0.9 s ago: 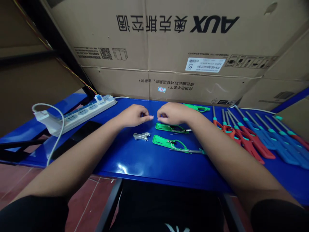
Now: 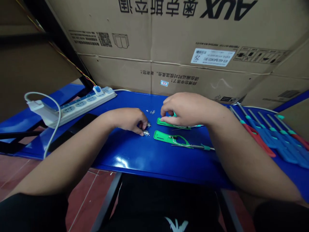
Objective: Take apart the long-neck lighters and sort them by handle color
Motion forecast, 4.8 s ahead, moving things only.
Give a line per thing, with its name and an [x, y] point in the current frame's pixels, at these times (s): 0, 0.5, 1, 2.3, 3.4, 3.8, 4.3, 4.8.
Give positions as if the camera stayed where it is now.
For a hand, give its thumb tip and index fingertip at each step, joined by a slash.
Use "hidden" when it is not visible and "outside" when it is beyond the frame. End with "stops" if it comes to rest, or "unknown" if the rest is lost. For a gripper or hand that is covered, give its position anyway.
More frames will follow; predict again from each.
clear lighter fuel tanks: [146, 133] [148, 129] [147, 121] [146, 110] [146, 124] [130, 115] [126, 114] [126, 114]
left hand: [142, 135]/[144, 132] [144, 134]/[144, 132] [147, 124]/[147, 122] [150, 114]/[148, 110] [145, 127]/[149, 123] [130, 118]/[131, 113] [135, 112]/[136, 108] [140, 110]/[145, 114]
right hand: [162, 121]/[165, 120] [157, 130]/[157, 129] [158, 120]/[155, 123] [169, 102]/[168, 103] [165, 110]/[163, 110] [149, 110]/[147, 110] [168, 104]/[164, 104] [210, 116]/[206, 117]

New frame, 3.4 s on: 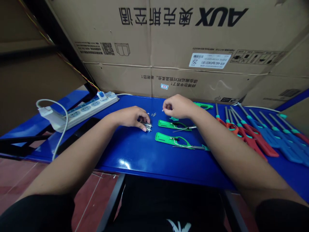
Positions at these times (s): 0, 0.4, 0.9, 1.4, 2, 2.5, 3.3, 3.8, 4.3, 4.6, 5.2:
clear lighter fuel tanks: [147, 126] [132, 117] [128, 116] stops
green lighter handle half: [169, 125] [169, 125] [169, 125] [169, 125] [169, 125] [170, 127] [171, 129] [171, 129] [171, 129] [169, 129] [165, 116]
metal lighter neck with wires: [190, 128] [190, 128] [190, 128] [190, 128] [195, 127] [197, 128] [206, 127] [212, 126] [193, 130] [184, 131] [198, 128]
metal lighter neck with wires: [200, 148] [200, 148] [200, 148] [200, 148] [200, 148] [200, 148] [186, 144] [179, 140] [185, 136] [206, 145] [206, 145]
left hand: [147, 129]/[150, 125] [132, 121]/[133, 116] [137, 115]/[137, 111] [142, 113]/[146, 117] [166, 126]/[166, 121] [165, 133]/[165, 124] [168, 137]/[166, 134] [165, 142]/[166, 139] [163, 142]/[163, 140] [167, 131]/[167, 127] [156, 123]/[158, 118]
right hand: [166, 112]/[164, 112] [151, 112]/[149, 113] [168, 107]/[164, 107] [210, 116]/[206, 118] [197, 129]/[191, 126] [191, 127]/[187, 126] [180, 134]/[180, 134] [179, 139]/[179, 140] [184, 134]/[183, 135] [186, 127]/[182, 124] [194, 120]/[189, 117]

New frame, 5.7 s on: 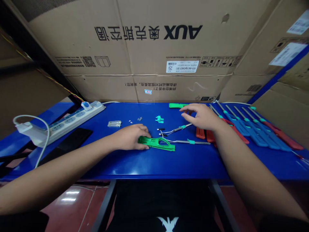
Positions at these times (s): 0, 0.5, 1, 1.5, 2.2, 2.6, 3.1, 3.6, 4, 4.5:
green lighter handle half: [154, 141] [152, 100] [157, 106] [157, 103] [155, 104] [156, 110] [155, 110] [157, 110] [157, 110] [157, 105]
green lighter handle half: [157, 146] [153, 103] [157, 107] [158, 105] [156, 105] [158, 104] [157, 105] [158, 108] [158, 108] [158, 103]
left hand: [148, 150]/[151, 140] [144, 107]/[145, 102] [151, 111]/[152, 105] [153, 107]/[152, 102] [150, 108]/[149, 103] [152, 114]/[151, 108] [153, 109]/[153, 104] [152, 112]/[152, 109] [152, 113]/[152, 110] [152, 108]/[152, 103]
right hand: [183, 115]/[179, 113] [192, 106]/[190, 105] [184, 109]/[185, 109] [182, 107]/[182, 107] [185, 105]/[185, 105] [184, 108]/[184, 107] [185, 104]/[185, 104] [183, 106]/[184, 106] [182, 106]/[183, 105] [186, 106]/[186, 105]

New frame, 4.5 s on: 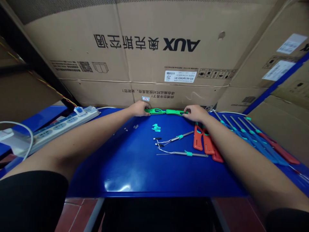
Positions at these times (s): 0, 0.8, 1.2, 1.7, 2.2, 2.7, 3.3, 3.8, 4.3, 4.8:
metal lighter neck with wires: [180, 137] [180, 137] [179, 137] [170, 147] [169, 152] [183, 125] [187, 124] [186, 120] stops
metal lighter neck with wires: [187, 153] [187, 153] [187, 152] [174, 151] [174, 155] [184, 126] [189, 127] [190, 123] stops
red long-neck lighter: [198, 139] [198, 139] [198, 139] [198, 139] [198, 139] [198, 139] [198, 139] [198, 139] [198, 131] [197, 137]
red long-neck lighter: [208, 144] [208, 144] [208, 144] [208, 144] [208, 144] [208, 144] [208, 144] [208, 144] [210, 146] [208, 153]
left hand: [149, 115]/[149, 110] [162, 126]/[162, 124] [166, 147]/[167, 143] [146, 126]/[147, 126] [155, 133]/[161, 130] [153, 135]/[158, 133] [153, 135]/[157, 133] [158, 135]/[161, 132] [214, 145]/[208, 134] [210, 154]/[206, 142]
right hand: [183, 115]/[184, 113] [199, 138]/[195, 131] [197, 156]/[185, 132] [179, 155]/[175, 150] [179, 155]/[175, 154] [191, 129]/[186, 125] [196, 127]/[195, 126] [204, 121]/[200, 116] [215, 152]/[214, 139] [215, 163]/[214, 151]

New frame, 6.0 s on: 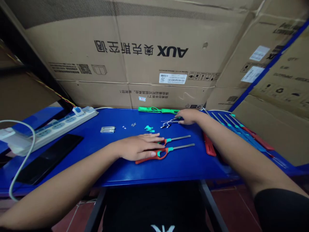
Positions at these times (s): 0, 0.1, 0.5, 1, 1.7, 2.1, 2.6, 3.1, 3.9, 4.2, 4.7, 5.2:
metal lighter neck with wires: [175, 119] [175, 121] [189, 118] stops
metal lighter neck with wires: [177, 122] [177, 122] [182, 122] [189, 121] stops
red long-neck lighter: [163, 142] [159, 144] [158, 143] [157, 138] [158, 142] [158, 143] [157, 142] [157, 142] [150, 144] [150, 140] stops
red long-neck lighter: [159, 154] [156, 154] [156, 154] [156, 154] [156, 154] [157, 156] [157, 156] [157, 157] [153, 156] [152, 156] [152, 156] [150, 154]
left hand: [153, 154]/[165, 147] [152, 144]/[160, 138] [152, 147]/[154, 143] [154, 141]/[153, 136] [153, 147]/[154, 139] [156, 166]/[150, 156] [153, 163]/[146, 160] [152, 163]/[146, 158] [146, 143]/[147, 145] [148, 163]/[147, 156] [145, 165]/[141, 159] [143, 159]/[142, 156]
right hand: [179, 122]/[175, 118] [181, 122]/[177, 120] [173, 131]/[171, 131] [162, 141]/[165, 138] [169, 144]/[171, 138] [170, 158]/[174, 154] [170, 157]/[171, 155] [174, 153]/[175, 146] [160, 151]/[159, 146] [160, 157]/[162, 156] [162, 159]/[159, 156] [160, 158]/[158, 155]

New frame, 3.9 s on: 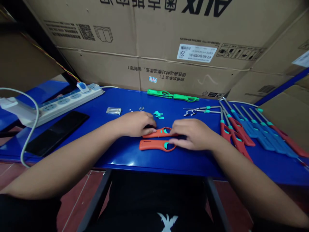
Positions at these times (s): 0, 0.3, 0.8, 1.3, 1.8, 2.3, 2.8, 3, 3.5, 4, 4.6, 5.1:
red long-neck lighter: [160, 133] [161, 128] [161, 128] [161, 128] [161, 128] [161, 128] [161, 128] [161, 128] [161, 128] [158, 127] [155, 126] [156, 125]
red long-neck lighter: [161, 145] [160, 145] [160, 145] [157, 142] [158, 140] [159, 140] [160, 139] stops
left hand: [154, 130]/[155, 132] [156, 152]/[155, 144] [152, 153]/[148, 146] [150, 146]/[149, 143] [149, 145]/[148, 140] [150, 144]/[148, 141] [149, 143]/[157, 133] [149, 143]/[158, 131] [154, 145]/[160, 127] [149, 131]/[152, 125] [148, 128]/[153, 126] [149, 127]/[154, 125]
right hand: [171, 141]/[169, 135] [169, 147]/[171, 146] [171, 149]/[168, 146] [169, 148]/[166, 144] [169, 145]/[164, 138] [170, 145]/[165, 139] [170, 142]/[165, 136] [171, 142]/[165, 136] [174, 144]/[168, 137] [168, 131]/[164, 126] [168, 132]/[166, 127] [168, 131]/[167, 126]

